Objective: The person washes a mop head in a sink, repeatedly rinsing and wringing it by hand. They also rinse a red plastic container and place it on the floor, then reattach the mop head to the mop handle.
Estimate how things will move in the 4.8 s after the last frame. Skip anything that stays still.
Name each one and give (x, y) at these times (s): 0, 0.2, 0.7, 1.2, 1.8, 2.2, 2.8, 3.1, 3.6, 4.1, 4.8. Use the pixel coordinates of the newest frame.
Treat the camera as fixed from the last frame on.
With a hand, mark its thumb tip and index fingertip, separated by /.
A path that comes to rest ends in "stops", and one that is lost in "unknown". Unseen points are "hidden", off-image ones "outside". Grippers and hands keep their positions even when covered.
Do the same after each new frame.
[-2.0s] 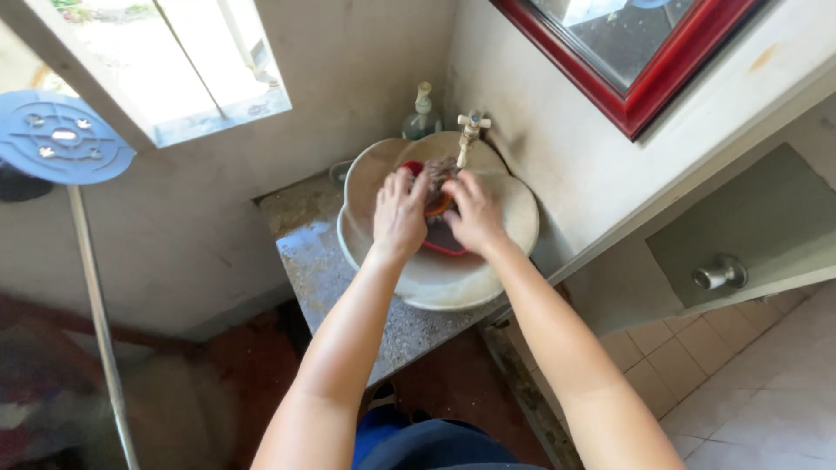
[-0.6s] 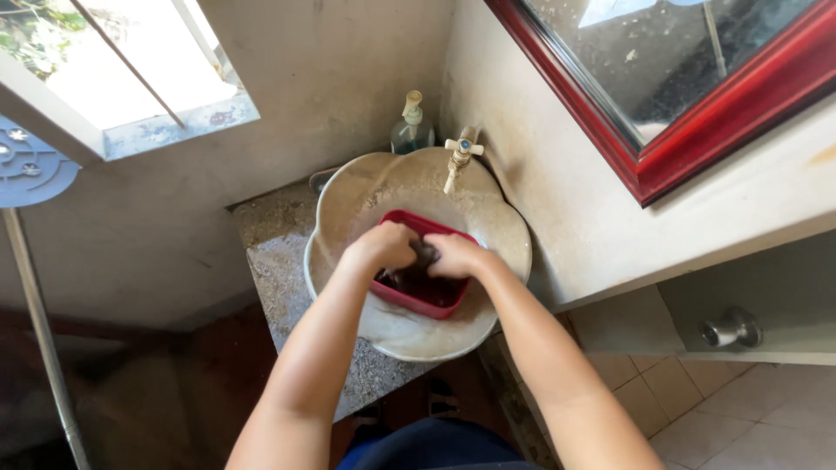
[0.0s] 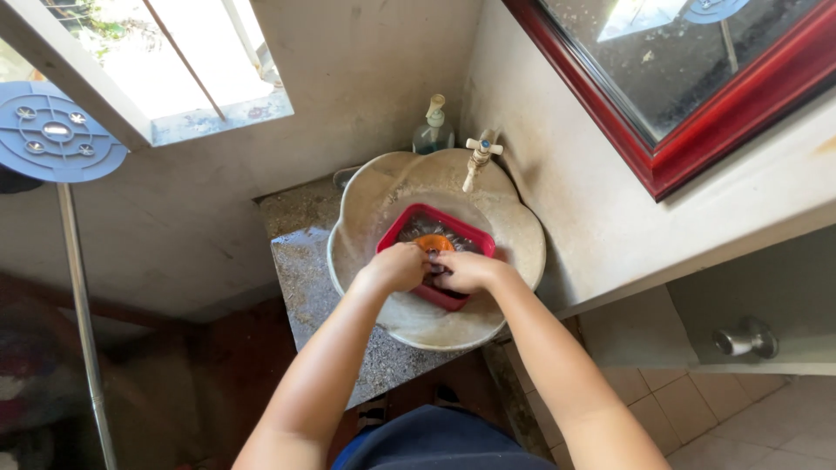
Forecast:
orange and grey mop head: (432, 247) (434, 245) (432, 244) (437, 242) (437, 233) (437, 237) (437, 245) (443, 241) (443, 239) (437, 241) (456, 206)
left hand: (427, 270)/(425, 273) (420, 272)/(426, 257) (419, 252)/(420, 255) (428, 248)/(435, 250) (415, 220)/(432, 220) (434, 255)/(436, 236) (426, 246)/(436, 235) (433, 241)/(434, 229) (432, 260)/(423, 229) (418, 224)/(425, 214) (457, 196)/(426, 167)
right hand: (435, 283)/(432, 266) (453, 287)/(433, 251) (441, 255)/(441, 255) (457, 267)/(449, 255) (486, 231)/(461, 217) (450, 280)/(446, 245) (450, 252)/(444, 243) (471, 251)/(461, 245) (438, 282)/(440, 259) (448, 255)/(442, 250) (490, 182)/(475, 194)

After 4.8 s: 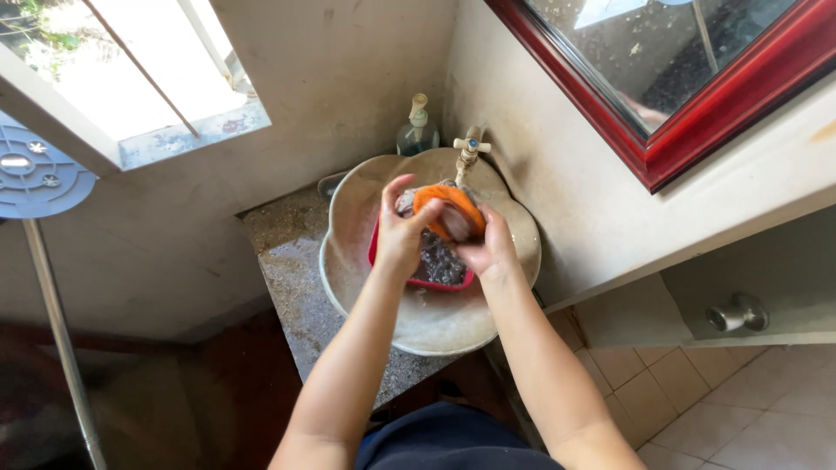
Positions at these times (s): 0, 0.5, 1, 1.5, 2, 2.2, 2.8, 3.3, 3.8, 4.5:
orange and grey mop head: (444, 213) (434, 209) (438, 210) (422, 233) (382, 282) (387, 279) (521, 384) (661, 447) (647, 445) (607, 452)
red plastic container: (426, 255) (426, 255) (426, 255) (426, 255) (448, 250) (466, 246) (605, 368) (728, 391) (731, 372) (659, 391)
left hand: (444, 204)/(410, 176) (461, 199)/(445, 183) (465, 164)/(456, 184) (428, 199)/(409, 193) (396, 254)/(386, 246) (413, 247)/(403, 244) (572, 358)/(550, 350) (726, 429)/(681, 412) (703, 419)/(666, 410) (650, 426)/(619, 421)
right hand: (477, 185)/(463, 197) (432, 213)/(444, 172) (413, 247)/(420, 227) (397, 254)/(424, 223) (489, 242)/(490, 244) (507, 251)/(508, 249) (677, 397)/(686, 372) (792, 428)/(759, 425) (793, 409)/(791, 404) (732, 416)/(696, 423)

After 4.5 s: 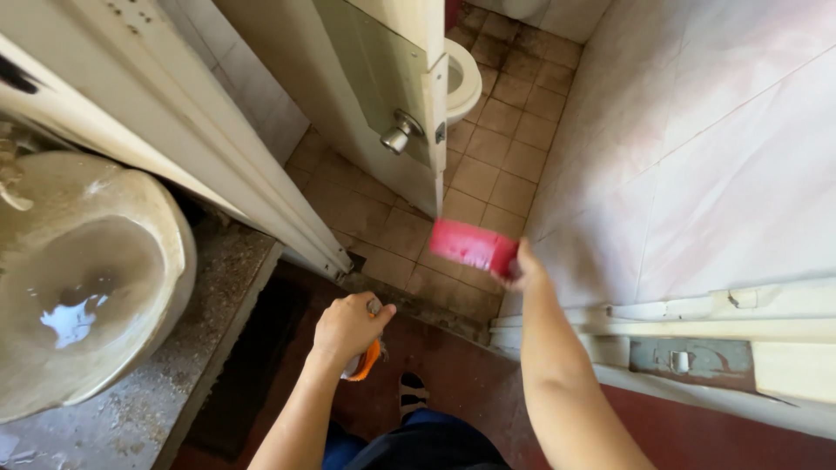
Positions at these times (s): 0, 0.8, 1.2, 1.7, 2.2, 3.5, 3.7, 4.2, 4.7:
orange and grey mop head: (364, 356) (362, 365) (271, 376) outside outside (144, 239) (129, 234) (138, 224) (158, 258)
red plastic container: (474, 248) (395, 245) (290, 235) outside outside outside stops
left hand: (390, 311)/(376, 319) (392, 307)/(362, 289) (283, 307)/(265, 269) outside outside (190, 272)/(168, 257) (183, 268)/(157, 253) (153, 265)/(150, 237) (168, 278)/(159, 261)
right hand: (524, 238)/(511, 257) (422, 270)/(457, 249) (324, 293)/(369, 235) (102, 348)/(93, 306) outside (191, 278)/(176, 245) (175, 269)/(165, 230) (200, 249)/(180, 223) (168, 249)/(157, 244)

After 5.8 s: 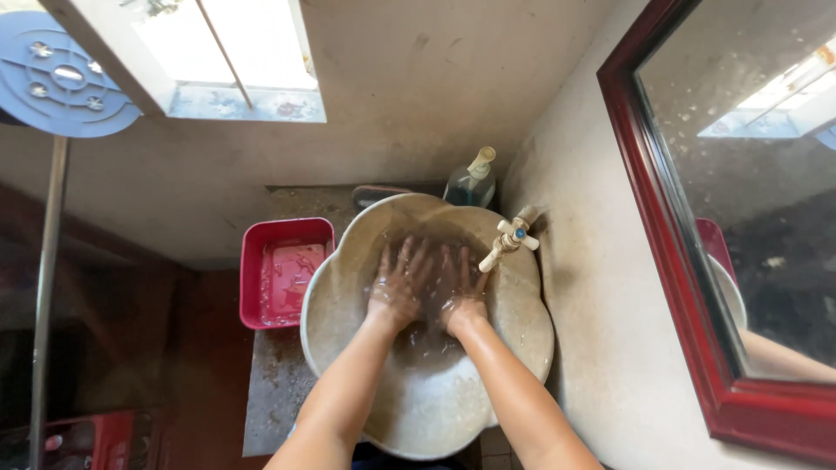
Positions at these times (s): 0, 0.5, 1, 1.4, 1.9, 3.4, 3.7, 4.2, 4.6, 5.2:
orange and grey mop head: (432, 272) (431, 276) (437, 338) (445, 328) (435, 274) (440, 328) (439, 303) (442, 269) (440, 241) (441, 313)
left hand: (431, 293)/(434, 260) (415, 299)/(433, 268) (413, 375)/(437, 327) (409, 317)/(397, 309) (435, 316)/(431, 282) (412, 320)/(410, 313) (398, 284)/(387, 273) (429, 296)/(424, 277) (413, 272)/(431, 245) (416, 339)/(423, 312)
right hand: (431, 302)/(437, 269) (459, 305)/(442, 271) (448, 329)/(449, 333) (445, 309)/(457, 279) (432, 330)/(448, 288) (483, 343)/(449, 314) (467, 290)/(459, 268) (425, 321)/(448, 287) (439, 299)/(443, 248) (448, 370)/(446, 330)

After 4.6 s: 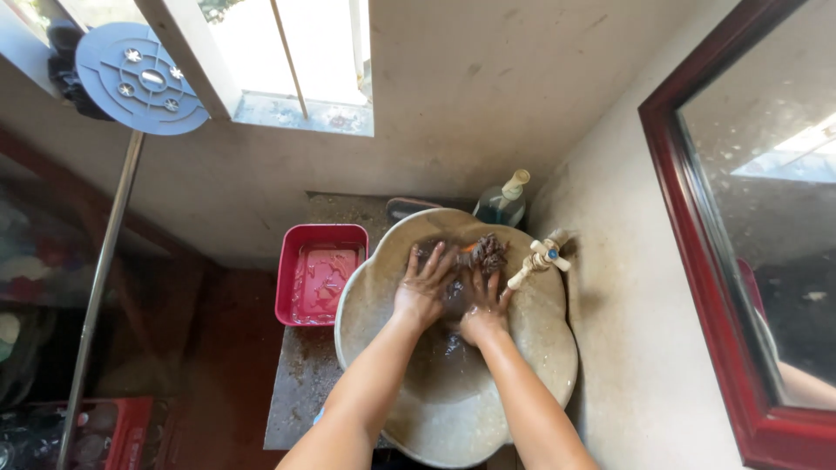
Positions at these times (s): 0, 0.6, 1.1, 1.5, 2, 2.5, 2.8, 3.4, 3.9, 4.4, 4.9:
orange and grey mop head: (466, 265) (461, 341) (496, 362) (480, 334) (477, 336) (466, 320) (469, 318) (415, 311) (322, 363) (351, 337) (342, 380)
red plastic container: (320, 274) (320, 274) (320, 274) (320, 274) (320, 274) (320, 274) (320, 274) (320, 274) (361, 266) (294, 231) (445, 281)
left hand: (438, 293)/(457, 268) (434, 361)/(444, 334) (494, 364)/(496, 345) (465, 305)/(436, 285) (499, 330)/(482, 314) (491, 306)/(492, 293) (459, 299)/(471, 295) (382, 271)/(378, 258) (333, 295)/(308, 272) (272, 252)/(250, 223) (421, 303)/(410, 249)
right hand: (459, 323)/(468, 271) (462, 397)/(463, 355) (529, 318)/(473, 326) (515, 303)/(497, 303) (537, 297)/(487, 296) (480, 292)/(463, 295) (476, 291)/(473, 307) (428, 275)/(440, 293) (318, 362)/(346, 333) (363, 351)/(362, 333) (423, 356)/(423, 346)

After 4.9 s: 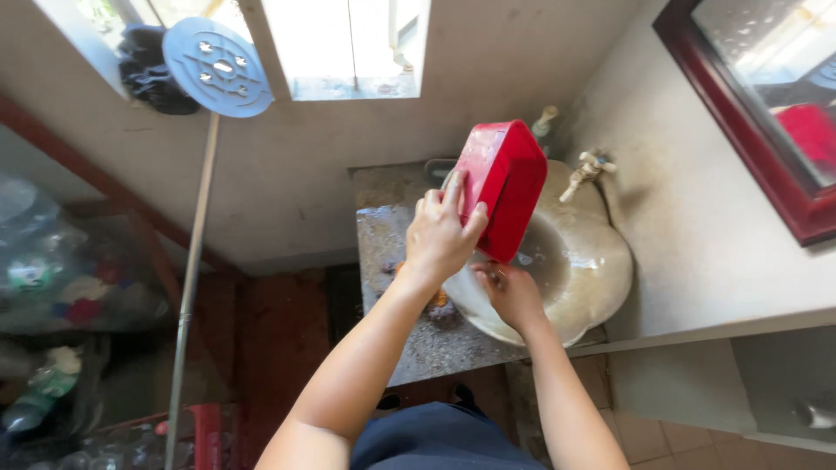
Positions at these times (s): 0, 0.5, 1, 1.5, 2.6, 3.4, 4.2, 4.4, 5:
red plastic container: (499, 189) (512, 196) (519, 229) (532, 257) (615, 443) outside outside (673, 443) (538, 254)
left hand: (484, 210)/(463, 171) (522, 236)/(531, 195) (515, 275)/(517, 231) (524, 271)/(516, 241) (593, 458)/(581, 400) outside outside/(686, 451) outside/(662, 395) (487, 273)/(533, 228)
right hand: (479, 278)/(475, 273) (515, 303)/(523, 279) (518, 280)/(537, 258) (527, 277)/(542, 260) outside/(678, 455) outside outside outside/(712, 431) (499, 304)/(509, 286)

